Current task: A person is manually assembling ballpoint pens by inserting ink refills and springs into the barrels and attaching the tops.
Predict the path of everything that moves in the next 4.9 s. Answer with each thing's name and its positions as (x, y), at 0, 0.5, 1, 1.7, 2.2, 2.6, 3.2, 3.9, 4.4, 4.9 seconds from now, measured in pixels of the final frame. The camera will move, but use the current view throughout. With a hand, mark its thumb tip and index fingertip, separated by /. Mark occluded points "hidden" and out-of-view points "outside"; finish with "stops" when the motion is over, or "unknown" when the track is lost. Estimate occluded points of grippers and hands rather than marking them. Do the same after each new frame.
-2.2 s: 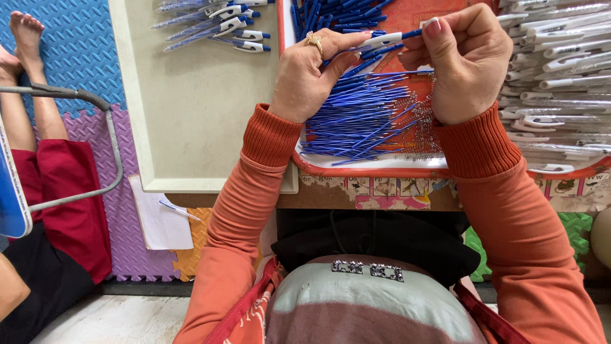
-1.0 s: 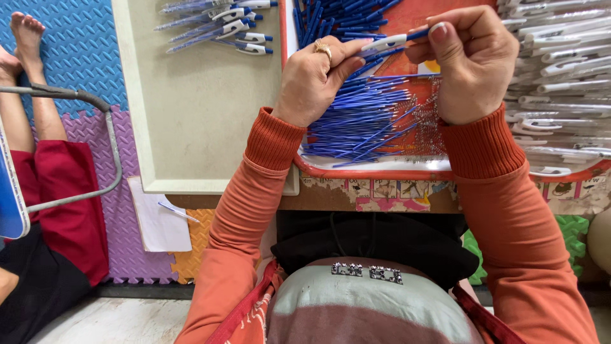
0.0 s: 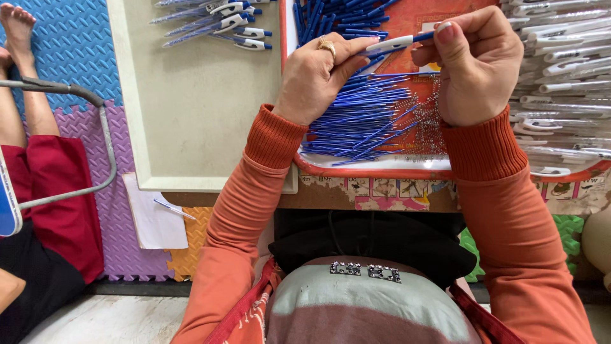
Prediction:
clear pen barrel with white clip: (382, 47) (383, 44) (388, 46) (386, 47) (379, 46) (331, 27) (354, 27) (379, 40) (387, 47) (389, 50)
blue pen plunger: (425, 36) (426, 34) (437, 31) (433, 32) (422, 29) hidden hidden hidden hidden (415, 29)
blue ink refill: hidden hidden hidden hidden hidden hidden (406, 79) (412, 83) (417, 96) (423, 106)
left hand: (363, 60)/(372, 36) (362, 60)/(370, 38) (366, 63)/(375, 38) (364, 65)/(373, 43) (361, 56)/(372, 38) (337, 39)/(339, 18) (348, 42)/(353, 18) (369, 66)/(376, 37) (376, 72)/(386, 44) (378, 72)/(386, 45)
right hand: (445, 22)/(448, 34) (447, 21)/(448, 31) (441, 27)/(438, 30) (432, 28)/(427, 32) (422, 29)/(427, 41) (371, 106)/(379, 102) (402, 78)/(414, 70) (404, 56)/(397, 46) (402, 52)/(403, 35) (407, 56)/(401, 40)

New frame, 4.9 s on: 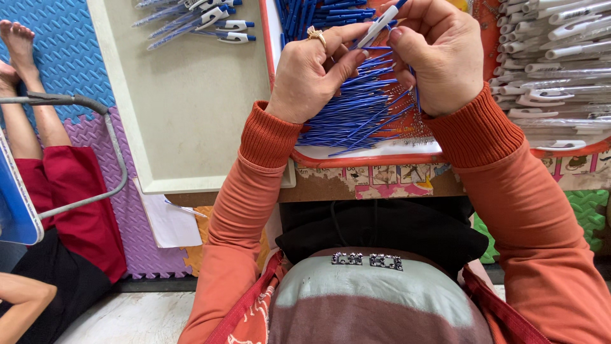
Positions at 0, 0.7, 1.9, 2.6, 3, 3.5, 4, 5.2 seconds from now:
blue pen plunger: (401, 3) (401, 4) (405, 16) (416, 14) (413, 14) (415, 16) (408, 8) hidden
blue ink refill: (415, 86) (441, 28) (459, 26) (446, 34) (444, 33) (445, 33) (461, 27) (454, 31)
left hand: (364, 54)/(370, 24) (350, 42)/(361, 17) (352, 48)/(365, 27) (354, 50)/(366, 30) (352, 51)/(366, 30) (353, 51)/(366, 30) (352, 49)/(366, 22) (359, 51)/(371, 18)
right hand: (394, 34)/(387, 17) (418, 3)/(417, 20) outside/(425, 18) (405, 6)/(411, 35) (402, 10)/(400, 22) (403, 15)/(394, 7) outside/(428, 10) outside/(413, 29)

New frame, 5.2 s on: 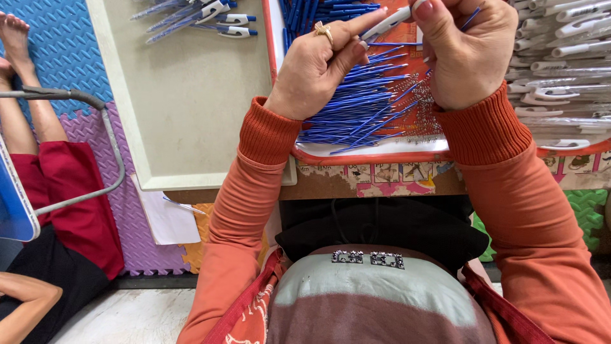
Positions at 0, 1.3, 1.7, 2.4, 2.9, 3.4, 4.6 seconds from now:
clear pen barrel with white clip: (382, 26) (385, 28) (385, 25) (384, 30) (378, 37) (334, 15) hidden
blue ink refill: (463, 27) (471, 22) (471, 23) (468, 24) (453, 32) hidden (441, 20)
left hand: (365, 47)/(378, 12) (360, 51)/(376, 26) (357, 48)/(371, 24) (357, 51)/(372, 26) (357, 53)/(373, 46) (322, 26)/(331, 15) (345, 52)/(344, 41)
right hand: outside/(420, 25) (420, 4)/(432, 22) outside/(431, 19) (414, 5)/(426, 12) (405, 12)/(401, 21) outside/(455, 17) (421, 19)/(430, 8)

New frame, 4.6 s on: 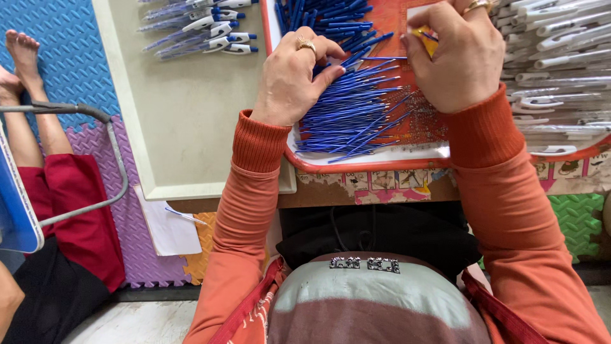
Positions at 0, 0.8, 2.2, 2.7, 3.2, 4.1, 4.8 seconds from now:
blue ink refill: (430, 36) hidden hidden (471, 44) (459, 46) hidden hidden
clear pen barrel with white clip: hidden outside (356, 30) (360, 43) (361, 48) (345, 22) (372, 57)
small metal spring: hidden hidden (400, 83) (404, 38) (396, 42) hidden hidden
left hand: (341, 66)/(339, 56) (345, 62)/(345, 61) (335, 49)/(347, 22) (343, 51)/(354, 29) (345, 55)/(358, 36) (333, 45)/(338, 14) (350, 63)/(365, 47)
right hand: (411, 36)/(419, 25) outside (403, 87)/(411, 77) (410, 42)/(407, 31) (404, 42)/(398, 38) (369, 86)/(371, 70) (402, 39)/(384, 22)

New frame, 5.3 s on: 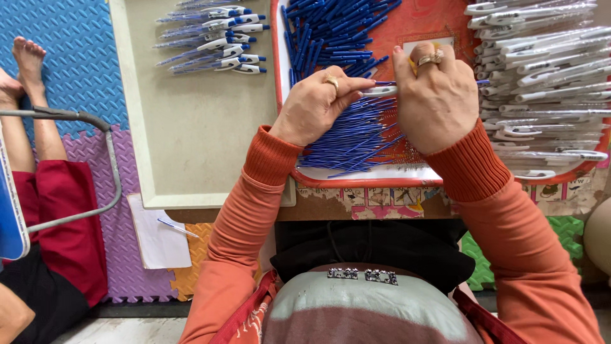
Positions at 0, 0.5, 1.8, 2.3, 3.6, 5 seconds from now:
clear pen barrel with white clip: (374, 92) (340, 40) (362, 72) (364, 71) (364, 67) hidden
left hand: (358, 93)/(371, 79) (329, 63)/(337, 39) (352, 83)/(362, 61) (351, 84)/(361, 64) (351, 82)/(363, 61) (361, 92)/(368, 83)
right hand: (410, 76)/(399, 45) (451, 28)/(441, 21) (409, 47)/(438, 11) (419, 36)/(430, 28) (386, 54)/(391, 56) (421, 52)/(434, 51)

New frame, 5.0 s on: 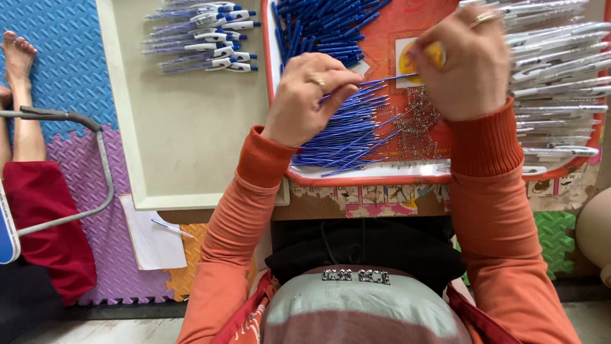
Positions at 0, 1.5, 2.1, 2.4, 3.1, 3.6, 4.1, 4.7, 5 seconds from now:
clear pen barrel with white clip: hidden outside (490, 46) (353, 46) (351, 55) (355, 64) (363, 73) (365, 74) (360, 71)
small metal spring: hidden hidden hidden hidden hidden (398, 57) (386, 69) (386, 67) hidden
left hand: (353, 91)/(360, 82) (379, 310)/(410, 312) (384, 144)/(398, 87) (341, 66)/(353, 43) (341, 71)/(347, 45) (339, 72)/(356, 54) (347, 80)/(364, 67) (346, 79)/(363, 67) (343, 76)/(360, 62)
right hand: (414, 50)/(426, 50) outside (531, 52)/(547, 40) (381, 74)/(392, 66) (381, 119)/(389, 113) (403, 60)/(405, 53) (396, 68)/(392, 70) (391, 64)/(393, 58) (398, 58)/(402, 49)

